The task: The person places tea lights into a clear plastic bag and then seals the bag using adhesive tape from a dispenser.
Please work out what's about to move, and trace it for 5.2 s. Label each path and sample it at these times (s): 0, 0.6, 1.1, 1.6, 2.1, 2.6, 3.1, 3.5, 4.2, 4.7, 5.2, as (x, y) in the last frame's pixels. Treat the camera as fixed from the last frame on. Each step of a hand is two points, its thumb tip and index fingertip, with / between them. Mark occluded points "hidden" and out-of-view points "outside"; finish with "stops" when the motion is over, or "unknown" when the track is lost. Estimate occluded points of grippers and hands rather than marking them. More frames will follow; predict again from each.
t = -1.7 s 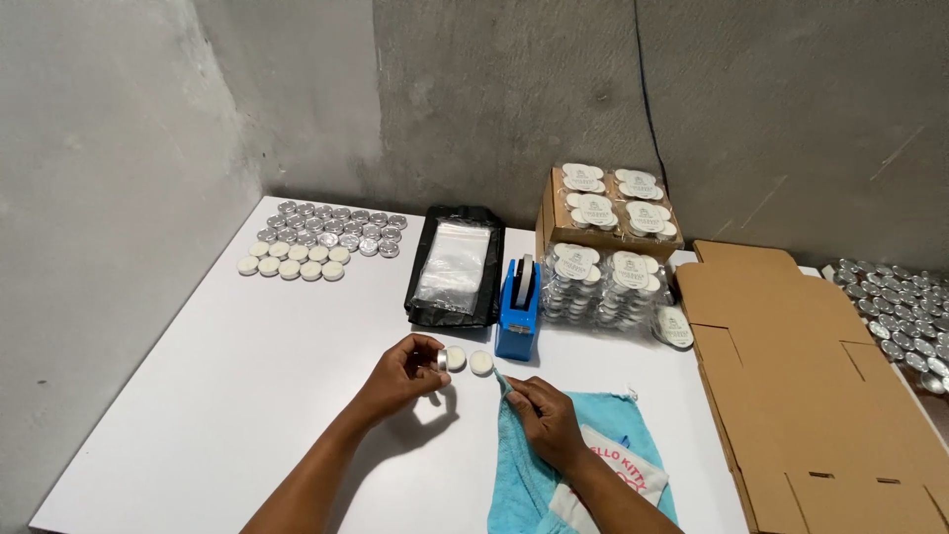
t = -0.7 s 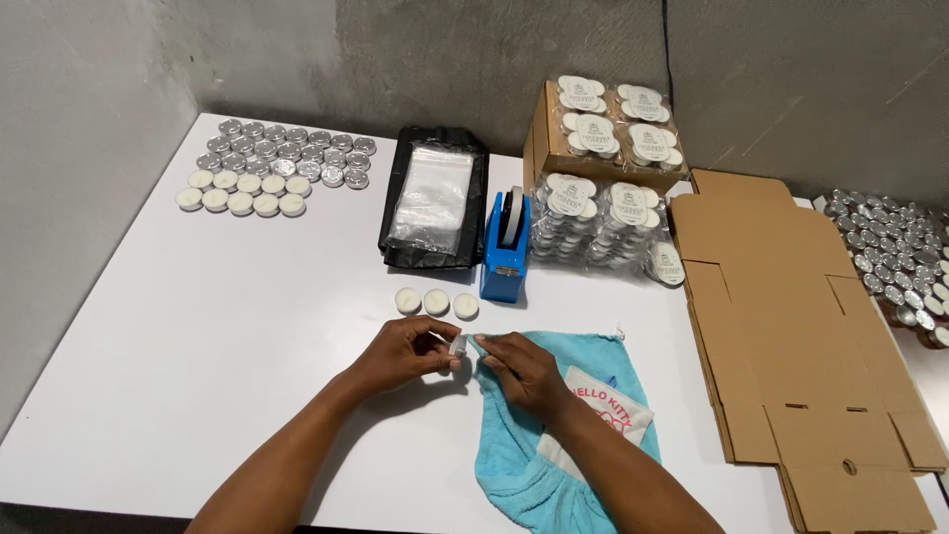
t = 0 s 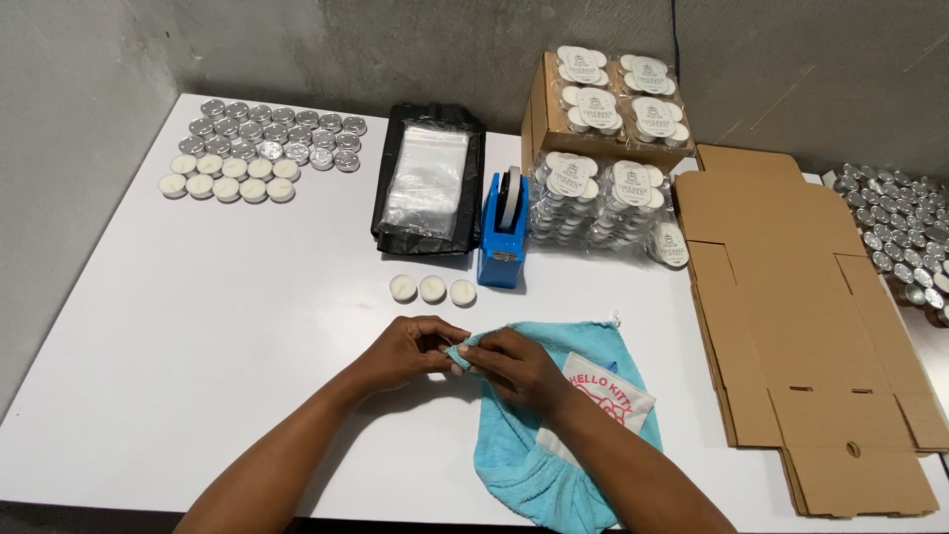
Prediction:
white tea light in metal cup: (454, 355) (456, 351) (462, 348) (468, 346) (469, 336) (468, 331) (467, 332) (469, 335) (475, 350) (477, 347) (470, 335)
left hand: (464, 374)/(469, 340) (467, 375)/(473, 337) (462, 375)/(471, 334) (461, 368)/(463, 316) (461, 346)/(464, 319) (468, 343)/(462, 323) (472, 343)/(463, 325) (477, 346)/(468, 329) (479, 359)/(483, 328) (473, 361)/(478, 320) (463, 336)/(473, 309)
right hand: (472, 361)/(456, 351) (475, 356)/(462, 343) (477, 349)/(467, 340) (489, 337)/(474, 325) (489, 339)/(478, 320) (485, 340)/(478, 320) (480, 343)/(474, 322) (479, 345)/(473, 326) (485, 346)/(473, 333) stops

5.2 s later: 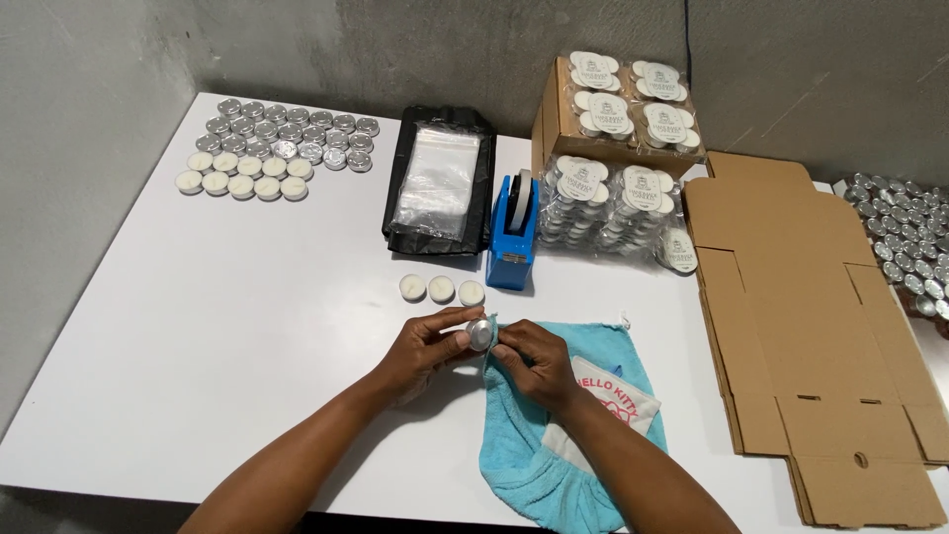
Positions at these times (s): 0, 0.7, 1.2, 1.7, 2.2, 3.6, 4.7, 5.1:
white tea light in metal cup: (479, 335) (477, 331) (482, 338) (484, 352) (489, 352) (480, 332) (482, 340) (484, 348)
left hand: (472, 336)/(482, 310) (482, 343)/(473, 323) (486, 349)/(480, 329) (492, 359)/(494, 333) (488, 366)/(489, 332) (478, 335)/(475, 318) (486, 349)/(481, 334) (485, 356)/(486, 338)

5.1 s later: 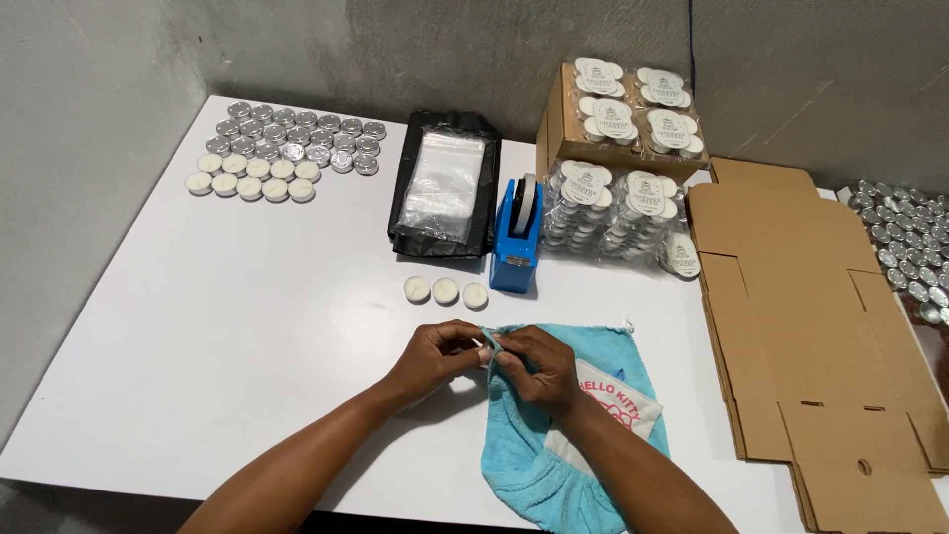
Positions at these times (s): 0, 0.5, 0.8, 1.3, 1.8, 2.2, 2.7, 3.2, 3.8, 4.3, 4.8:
white tea light in metal cup: (488, 349) (487, 347) (487, 347) (485, 338) (484, 332) (482, 331) (483, 330) (486, 336) (484, 336) (391, 273) (379, 282)
left hand: (488, 357)/(490, 339) (488, 357)/(486, 322) (484, 354)/(484, 315) (477, 342)/(488, 320) (478, 330)/(486, 313) (484, 338)/(479, 318) (489, 341)/(482, 323) (488, 345)/(489, 318) (478, 355)/(483, 319) (398, 284)/(391, 258) (382, 294)/(383, 264)

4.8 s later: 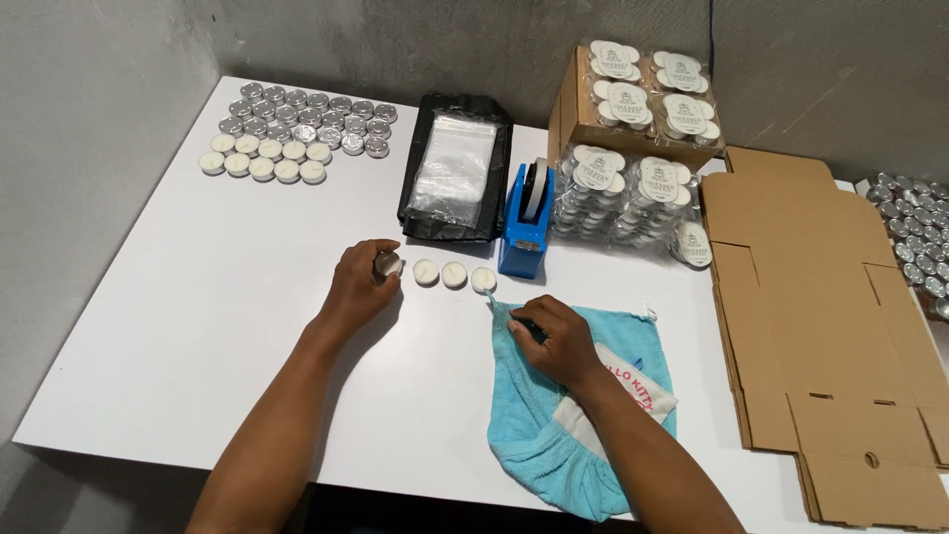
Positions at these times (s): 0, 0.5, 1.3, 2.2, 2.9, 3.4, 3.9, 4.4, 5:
clear plastic bag: hidden hidden hidden hidden hidden hidden (456, 174) (456, 174) (451, 195)
left hand: (391, 278)/(393, 248) (394, 280)/(396, 249) (395, 278)/(396, 246) (395, 277)/(395, 245) (396, 276)/(391, 243) (401, 266)/(400, 245) (416, 230)/(431, 220) (420, 217)/(422, 215) (407, 236)/(413, 230)
right hand: (513, 319)/(511, 313) (512, 322)/(513, 325) (516, 324)/(518, 330) (515, 323)/(515, 331) (513, 323)/(514, 329) (514, 325)/(514, 331) (525, 323)/(529, 332) stops

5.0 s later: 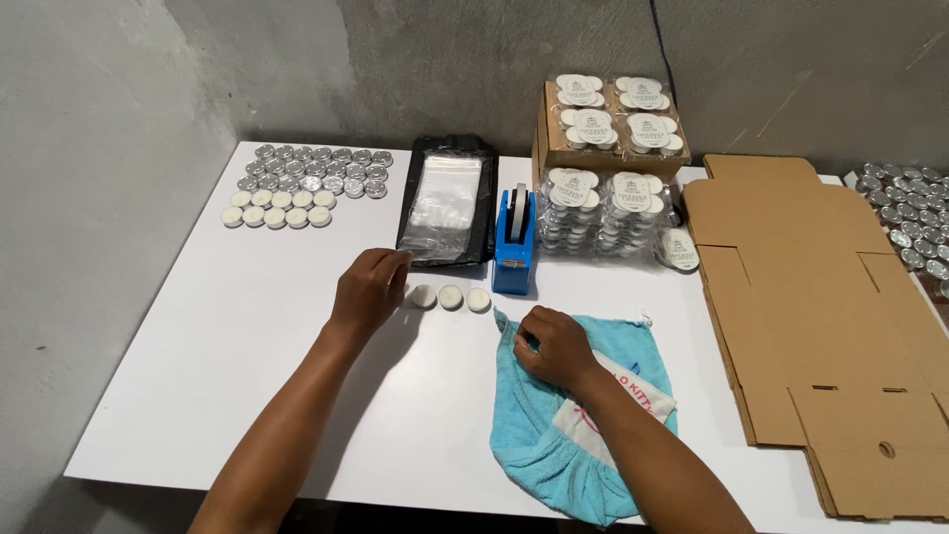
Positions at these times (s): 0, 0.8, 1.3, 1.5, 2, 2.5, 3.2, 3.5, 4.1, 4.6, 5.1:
white tea light in metal cup: (477, 300) (477, 300) (477, 300) (477, 300) (477, 300) (477, 300) (474, 320) (472, 323) (463, 331) (456, 342) (443, 354)
clear plastic bag: (439, 223) (400, 386) (411, 377) (430, 374) (414, 378) (416, 365) (421, 358) stops
left hand: (403, 263)/(407, 257) (414, 407)/(419, 399) (473, 429)/(460, 384) (436, 343)/(438, 316) (415, 343)/(419, 335) (414, 334)/(417, 325) (412, 327)/(421, 318) (418, 330)/(424, 321) (420, 327)/(425, 320) (425, 330)/(430, 324) (426, 331)/(431, 326)
right hand: (521, 335)/(524, 342) (456, 355)/(459, 382) (454, 361)/(453, 357) (463, 353)/(457, 347) (469, 337)/(465, 329) (481, 320)/(488, 295) (468, 331)/(474, 308) (479, 336)/(479, 310) (469, 347)/(469, 320) (476, 352)/(469, 331) (474, 353)/(466, 351)

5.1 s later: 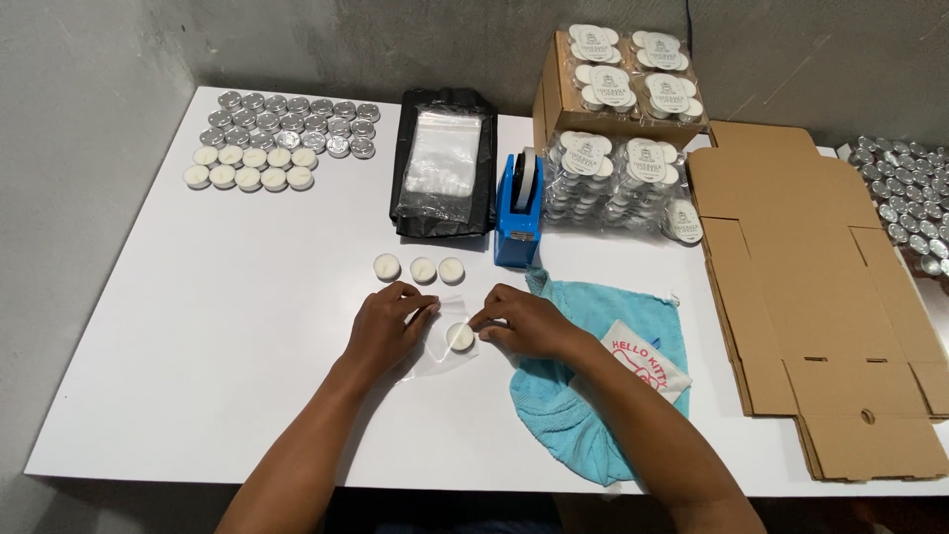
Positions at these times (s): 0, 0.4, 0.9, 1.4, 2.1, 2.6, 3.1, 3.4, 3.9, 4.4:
white tea light in metal cup: (451, 270) (451, 270) (451, 270) (465, 310) (455, 318) (384, 345) stops
white tea light in metal cup: (423, 270) (423, 270) (423, 270) (423, 270) (423, 270) (423, 270) (424, 271) (445, 305) (475, 343) (471, 345)
clear plastic bag: (434, 340) (429, 340) (411, 344) (413, 340) (428, 346) (414, 354) (379, 372) (382, 370) (436, 350) (437, 351)
left hand: (431, 307)/(436, 301) (428, 311)/(432, 305) (413, 313)/(419, 306) (415, 311)/(422, 302) (434, 313)/(437, 307) (413, 318)/(419, 310) (360, 360)/(348, 327) (405, 395)/(363, 333) (448, 378)/(427, 313) (446, 371)/(433, 318)
right hand: (484, 331)/(474, 328) (485, 332)/(474, 329) (459, 291)/(461, 249) (466, 327)/(465, 295) (472, 327)/(464, 293) (476, 307)/(468, 289) (422, 293)/(425, 259) (445, 325)/(445, 293) (481, 363)/(473, 329) (491, 352)/(478, 323)

